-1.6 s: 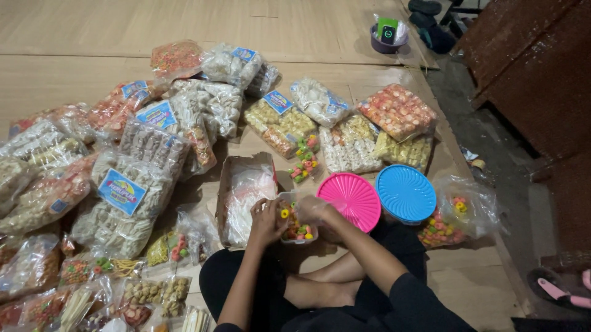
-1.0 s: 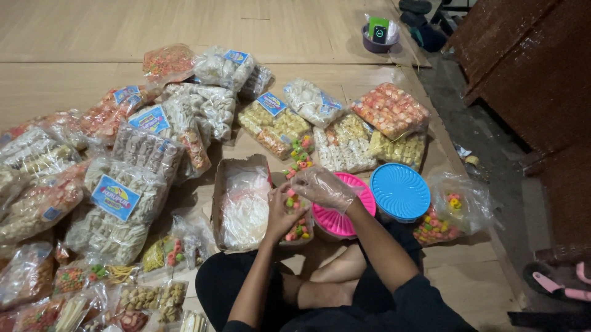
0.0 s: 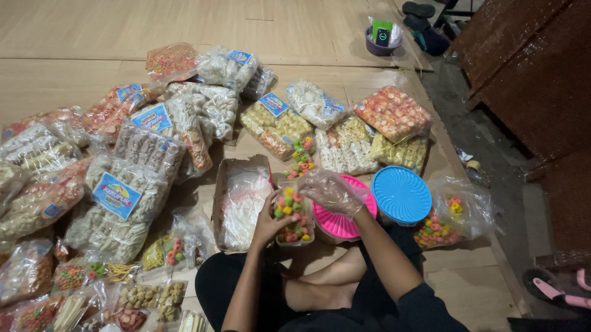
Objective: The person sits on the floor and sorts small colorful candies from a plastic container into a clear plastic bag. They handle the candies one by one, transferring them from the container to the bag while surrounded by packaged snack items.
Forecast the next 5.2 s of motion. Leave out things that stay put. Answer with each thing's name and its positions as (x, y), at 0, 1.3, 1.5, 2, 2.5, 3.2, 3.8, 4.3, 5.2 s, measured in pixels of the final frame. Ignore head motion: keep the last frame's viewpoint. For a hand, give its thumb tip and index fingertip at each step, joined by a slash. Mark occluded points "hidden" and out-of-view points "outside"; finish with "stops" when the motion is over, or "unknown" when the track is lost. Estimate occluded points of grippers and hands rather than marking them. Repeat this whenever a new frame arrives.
small clear plastic bag of colorful candies: (289, 203) (292, 214) (291, 213) (291, 219) stops
left hand: (300, 222)/(281, 191) (284, 200)/(284, 197) (286, 202)/(285, 200) (286, 211)/(284, 208) (287, 214)/(285, 212) (286, 216)/(286, 214) (284, 218)/(282, 217) (282, 220)/(280, 218) (288, 218)/(286, 216)
right hand: (300, 195)/(301, 196) (292, 202)/(293, 191) (292, 203)/(296, 199) (295, 207)/(297, 205) (290, 213)/(294, 212) (291, 213)/(295, 211) (299, 212)/(299, 207) (295, 218)/(297, 215) (298, 213)/(300, 215)

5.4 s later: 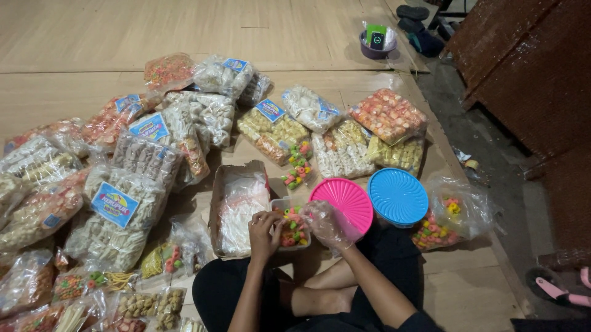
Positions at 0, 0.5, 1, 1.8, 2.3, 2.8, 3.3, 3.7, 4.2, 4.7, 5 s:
small clear plastic bag of colorful candies: (291, 224) (293, 221) (301, 170) (298, 155) stops
small clear plastic bag: hidden hidden hidden hidden hidden (243, 213) (266, 220) (287, 224) (290, 228) stops
left hand: (284, 222)/(283, 221) (278, 215)/(276, 209) (280, 218)/(273, 209) (278, 216)/(274, 209) (257, 213)/(238, 207) (250, 221)/(235, 215) (263, 221)/(264, 214) (282, 232)/(284, 224) (300, 242)/(284, 226) (304, 251)/(291, 208) (305, 245)/(289, 211)
right hand: (302, 218)/(306, 216) (307, 211)/(310, 209) (317, 176)/(319, 173) (292, 219)/(289, 215) (287, 231)/(288, 230) (286, 230)/(287, 231) (285, 222)/(285, 224) (296, 214)/(291, 216) (297, 218)/(297, 221) (296, 224)/(297, 220) (297, 223)/(298, 220)

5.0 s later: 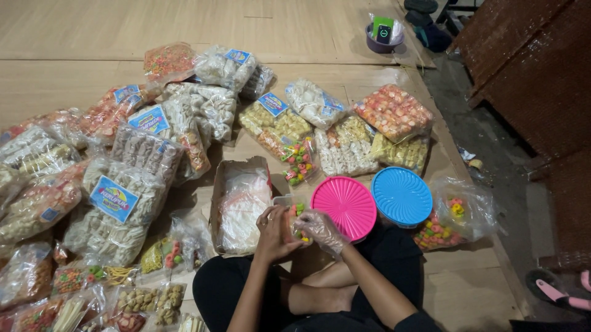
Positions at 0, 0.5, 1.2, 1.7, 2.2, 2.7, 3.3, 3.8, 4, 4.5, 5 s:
small clear plastic bag: (291, 224) (290, 225) (268, 225) (269, 224) (270, 224) (270, 222) (271, 221) (272, 221) (271, 222) (271, 222) (274, 217)
left hand: (304, 245)/(288, 210) (305, 243)/(291, 213) (283, 234)/(265, 210) (286, 235)/(267, 211) (286, 235)/(267, 210) (286, 232)/(267, 209) (288, 233)/(269, 209) (289, 231)/(269, 208) (287, 232)/(268, 208) (287, 233)/(268, 209) (286, 234)/(273, 203)
right hand: (296, 224)/(297, 221) (293, 224)/(295, 220) (286, 231)/(284, 227) (291, 231)/(292, 226) (288, 229)/(288, 225) (291, 232)/(288, 219) (291, 219)/(292, 216) (291, 218)/(292, 216) (289, 215)/(292, 215) (287, 215)/(291, 217) (290, 216)/(287, 209)

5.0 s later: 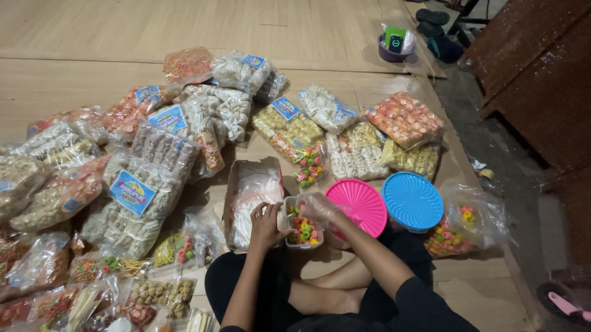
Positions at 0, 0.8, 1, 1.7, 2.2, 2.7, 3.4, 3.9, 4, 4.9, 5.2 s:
small clear plastic bag: (283, 217) (303, 204) (283, 204) (280, 222) (280, 223) (281, 224) (293, 213) (302, 209) (302, 209) (282, 208) (273, 214)
left hand: (293, 233)/(281, 203) (318, 216)/(299, 187) (301, 213)/(280, 187) (296, 233)/(279, 208) (295, 235)/(279, 210) (296, 235)/(279, 210) (305, 228)/(291, 198) (317, 220)/(299, 193) (317, 219)/(298, 193) (301, 213)/(281, 190) (285, 224)/(263, 201)
right hand: (298, 216)/(295, 210) (306, 197)/(302, 186) (307, 196)/(303, 187) (296, 220)/(298, 221) (293, 218)/(297, 225) (295, 224)/(298, 225) (301, 216)/(298, 204) (306, 209)/(300, 195) (303, 207)/(298, 196) (302, 189)/(298, 183) (298, 234)/(294, 229)

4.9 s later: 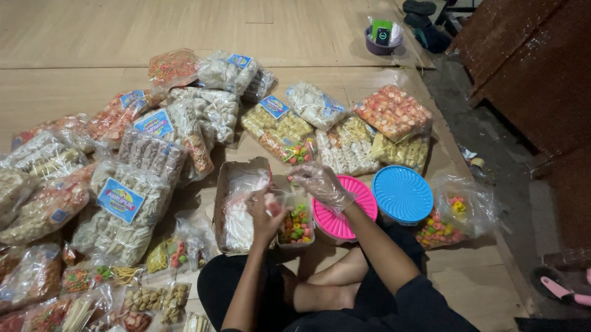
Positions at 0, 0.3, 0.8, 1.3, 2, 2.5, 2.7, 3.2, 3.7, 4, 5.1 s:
small clear plastic bag: (274, 203) (266, 210) (269, 218) (270, 219) (272, 218) (270, 218) (268, 217) (282, 209) (294, 195) (295, 197) (270, 219)
left hand: (293, 207)/(272, 185) (278, 219)/(255, 198) (284, 229)/(264, 207) (286, 228)/(266, 207) (287, 227)/(267, 206) (284, 226)/(265, 206) (283, 227)/(264, 205) (294, 222)/(280, 197) (310, 207)/(290, 184) (315, 203)/(293, 179) (283, 225)/(264, 207)
right hand: (292, 183)/(287, 177) (291, 228)/(287, 223) (286, 244)/(286, 233) (283, 229)/(292, 234) (289, 233)/(290, 232) (285, 232)/(289, 235) (287, 230)/(287, 232) (292, 213)/(287, 204) (291, 196)/(287, 185) (294, 191)/(289, 186) (288, 227)/(289, 225)

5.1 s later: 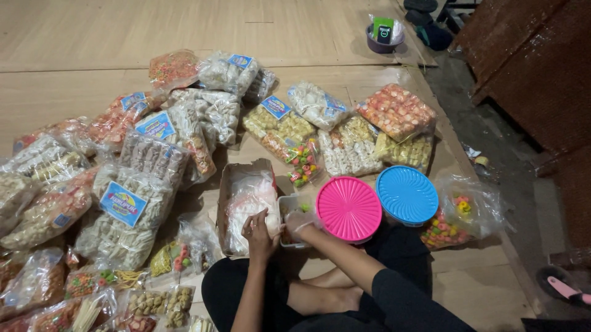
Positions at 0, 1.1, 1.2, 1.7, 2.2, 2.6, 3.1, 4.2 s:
small clear plastic bag: (272, 221) (271, 222) (272, 223) (276, 211) (294, 197) (297, 200) (272, 194) (275, 221)
left hand: (286, 227)/(267, 209) (285, 227)/(266, 210) (285, 227)/(265, 210) (285, 221)/(269, 201) (309, 207)/(289, 183) (313, 207)/(291, 184) (287, 199)/(262, 183) (283, 227)/(271, 209)
right hand: (290, 228)/(291, 226) (290, 230)/(293, 232) (294, 233)/(295, 234) (292, 220)/(289, 214) (297, 203)/(293, 201) (296, 193)/(289, 193) (295, 193)/(292, 187) (293, 241)/(290, 234)

